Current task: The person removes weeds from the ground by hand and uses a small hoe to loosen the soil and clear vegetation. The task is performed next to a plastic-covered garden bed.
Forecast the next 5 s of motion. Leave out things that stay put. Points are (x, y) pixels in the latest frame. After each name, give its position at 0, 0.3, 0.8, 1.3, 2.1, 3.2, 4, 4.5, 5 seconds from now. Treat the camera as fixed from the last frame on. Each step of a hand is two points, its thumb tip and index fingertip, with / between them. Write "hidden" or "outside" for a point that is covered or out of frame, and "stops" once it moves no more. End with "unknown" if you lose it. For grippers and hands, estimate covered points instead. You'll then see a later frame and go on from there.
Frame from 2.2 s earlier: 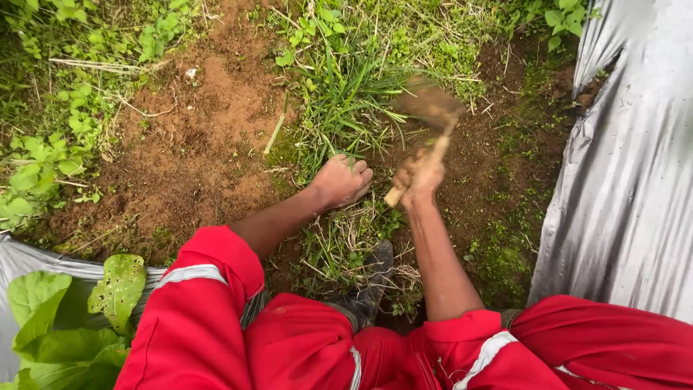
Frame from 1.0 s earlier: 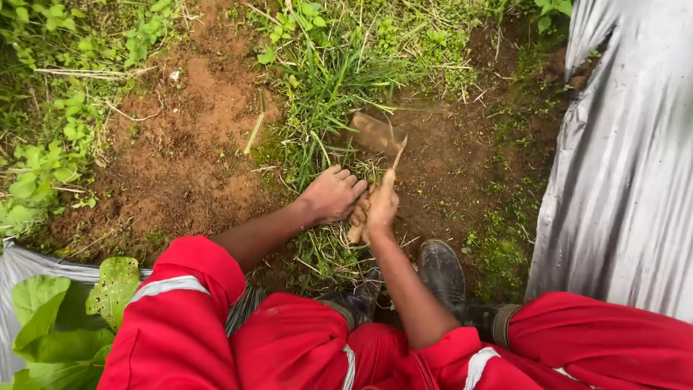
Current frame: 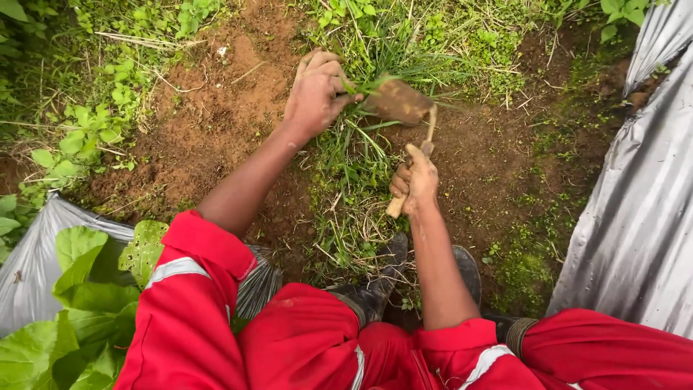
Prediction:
small hoe with wooden handle: (419, 128) (403, 142) (440, 134) (392, 153) (485, 138) stops
tuft of green grass weeds: (353, 91) (352, 95) (353, 102) (353, 105) (363, 146) (369, 193) hidden hidden hidden
left hand: (359, 97)/(353, 93) (359, 98)/(355, 91) (360, 98)/(359, 90) (353, 97)/(353, 97) (363, 144)/(365, 129) (385, 176)/(390, 164) (337, 27)/(324, 24) stops
right hand: (409, 146)/(414, 166) (390, 158)/(394, 173) (416, 156)/(418, 168) (374, 176)/(371, 178) (466, 158)/(464, 172) (396, 125)/(398, 132) (348, 125)/(351, 124) (333, 121)/(338, 118) (329, 141)/(336, 122)

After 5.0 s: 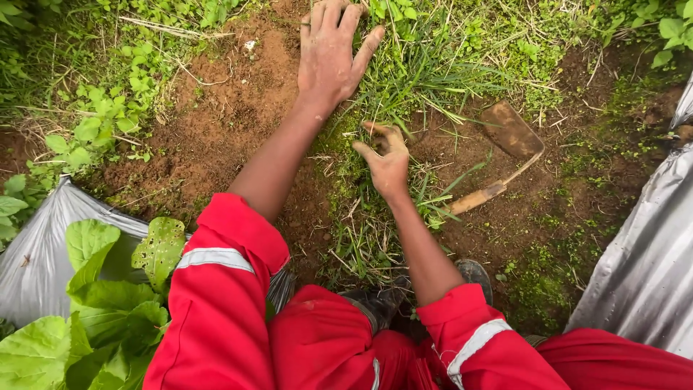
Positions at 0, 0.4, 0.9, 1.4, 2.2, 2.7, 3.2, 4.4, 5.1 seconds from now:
left hand: (379, 29)/(361, 21) (380, 30)/(362, 15) (382, 31)/(363, 9) (382, 32)/(363, 6) (382, 30)/(363, 17) (379, 32)/(360, 21) (378, 30)/(359, 20) (379, 29)/(358, 22) (425, 81)/(427, 49)
right hand: (354, 143)/(364, 123) (388, 144)/(386, 145) (396, 140)/(394, 138) (361, 153)/(359, 151) (381, 135)/(381, 135) (393, 112)/(384, 111) (398, 124)/(390, 126) (393, 139)/(415, 137) (546, 183)/(528, 187)

